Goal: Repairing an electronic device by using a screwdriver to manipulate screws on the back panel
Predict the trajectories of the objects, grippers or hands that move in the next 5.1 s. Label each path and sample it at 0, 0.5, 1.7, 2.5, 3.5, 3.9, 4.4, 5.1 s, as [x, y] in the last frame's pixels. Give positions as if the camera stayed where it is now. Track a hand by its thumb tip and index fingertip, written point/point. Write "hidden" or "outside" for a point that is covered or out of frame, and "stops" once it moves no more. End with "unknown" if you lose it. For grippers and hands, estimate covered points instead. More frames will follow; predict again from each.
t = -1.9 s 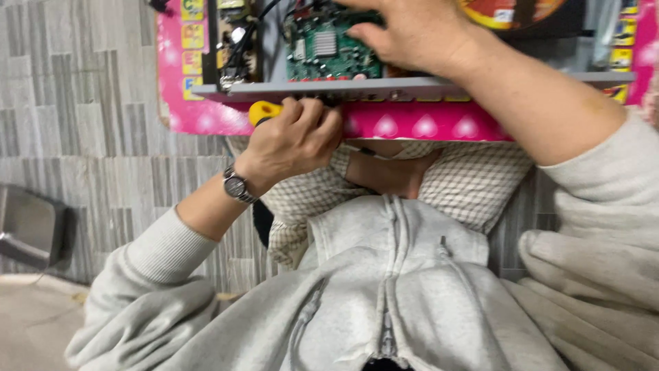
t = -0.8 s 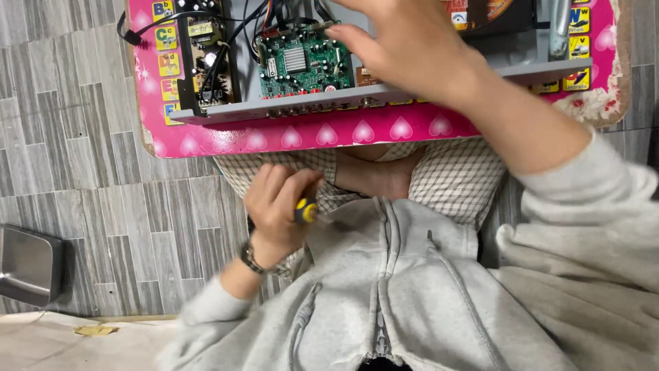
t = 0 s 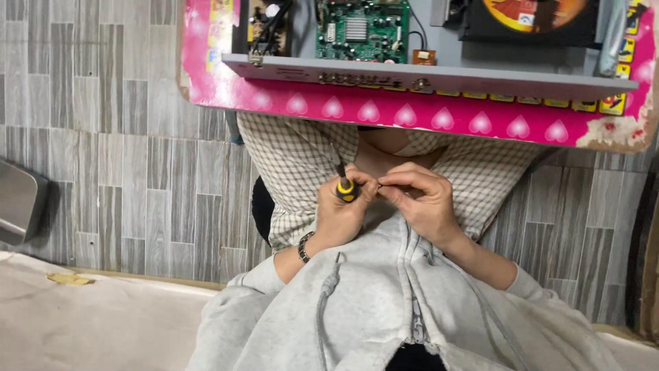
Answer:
blue and yellow screwdriver: [346, 187] [368, 190] [379, 191] [376, 189] [377, 170] [380, 166] [382, 163] [380, 159]
small metal screw: [378, 185] hidden [429, 140] [427, 137] [391, 84] [392, 79] [393, 77] [395, 74]
left hand: [378, 183]/[377, 189] [368, 193]/[376, 188] [380, 199]/[389, 191] [379, 197]/[387, 188] [366, 163]/[390, 169] [370, 154]/[396, 162] [373, 153]/[398, 158] [381, 158]/[388, 165]
right hand: [378, 189]/[379, 183] [438, 158]/[437, 152] [436, 138]/[429, 134] [425, 137]/[422, 132] [398, 96]/[392, 92] [402, 93]/[394, 84] [405, 97]/[393, 85] [412, 59]/[398, 49]

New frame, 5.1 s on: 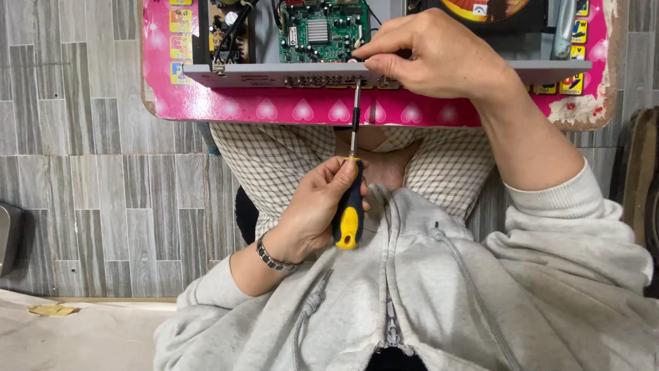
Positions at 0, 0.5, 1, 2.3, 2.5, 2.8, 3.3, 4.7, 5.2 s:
blue and yellow screwdriver: [352, 165] [362, 170] [370, 162] [401, 154] [402, 151] [406, 152] [413, 147] [381, 154] [385, 155]
small metal screw: [358, 80] [359, 83] [362, 73] [364, 69] [367, 70] [370, 71] [369, 68] [368, 72] [369, 74]
left hand: [353, 164]/[361, 170] [365, 165]/[372, 160] [363, 154]/[372, 149] [206, 63]/[181, 14] [348, 62]/[370, 19] [350, 59]/[370, 38] [341, 58]/[365, 43] [339, 61]/[356, 48] [339, 61]/[355, 52]
right hand: [373, 65]/[358, 56] [372, 67]/[357, 58] [388, 233]/[363, 214] [405, 197]/[421, 195] [407, 192]/[430, 188] [407, 194]/[441, 182] [414, 194]/[456, 173] [406, 196]/[381, 194] [415, 189]/[388, 196]

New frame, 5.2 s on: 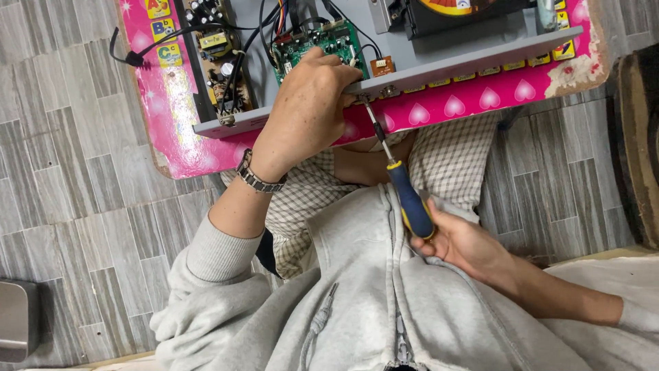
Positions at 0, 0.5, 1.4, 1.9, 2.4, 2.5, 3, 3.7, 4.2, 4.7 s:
right hand: [434, 198]/[409, 209] [437, 193]/[408, 205] [437, 210]/[416, 217] [450, 199]/[419, 203] [453, 196]/[428, 208] [450, 201]/[426, 206] [449, 207]/[427, 208] [441, 215]/[413, 217] [440, 218]/[407, 208] [442, 220]/[411, 207]

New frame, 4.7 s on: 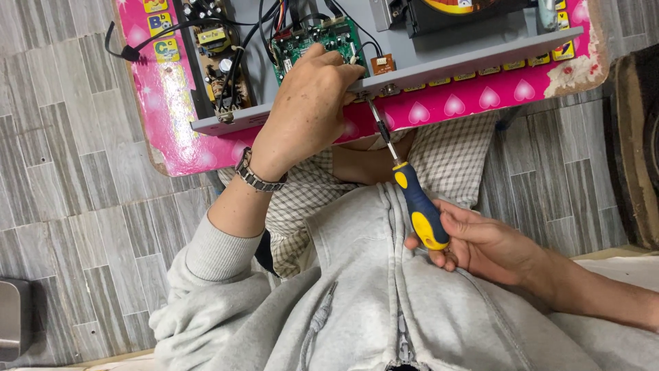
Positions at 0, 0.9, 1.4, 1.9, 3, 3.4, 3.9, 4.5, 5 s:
blue and yellow screwdriver: [404, 172] [408, 132] [300, 72] [259, 87] [280, 85] [307, 90] [332, 130] [378, 210] [373, 212]
small metal screw: hidden hidden hidden hidden outside outside [488, 51] [419, 144] [412, 143]
left hand: [338, 103]/[352, 91] [414, 140]/[420, 104] [286, 65]/[315, 59] [242, 75]/[271, 84] [263, 75]/[291, 83] [294, 93]/[317, 84] [325, 142]/[335, 115] [371, 210]/[389, 204] [366, 211]/[384, 205]
right hand: [445, 219]/[413, 206] [421, 192]/[401, 157] outside outside outside outside [501, 56]/[504, 44] [421, 138]/[413, 135] [413, 138]/[409, 134]

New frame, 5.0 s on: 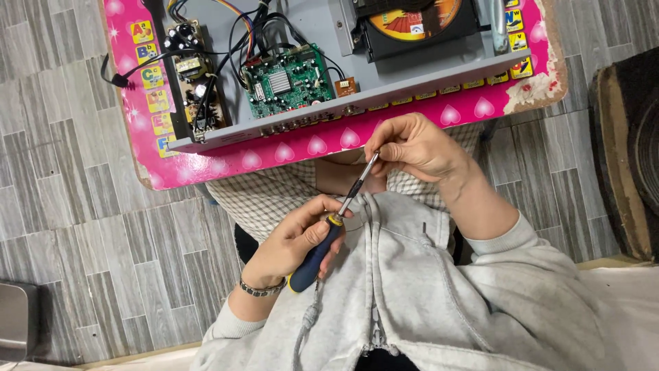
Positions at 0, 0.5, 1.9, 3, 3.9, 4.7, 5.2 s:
blue and yellow screwdriver: [335, 222] [331, 221] [326, 214] [339, 197] [343, 197] stops
small metal screw: [378, 153] [360, 159] [341, 136] [335, 121] stops
left hand: [326, 220]/[347, 214] [326, 222]/[344, 210] [321, 213]/[337, 200] [331, 188]/[346, 180] [342, 186]/[343, 178] [342, 179]/[346, 169] [337, 165]/[345, 160]
right hand: [379, 149]/[375, 144] [368, 162]/[364, 155] [350, 138]/[341, 134] [349, 134]/[338, 120] [344, 284]/[369, 259] [361, 267]/[352, 257] [368, 247]/[349, 244]

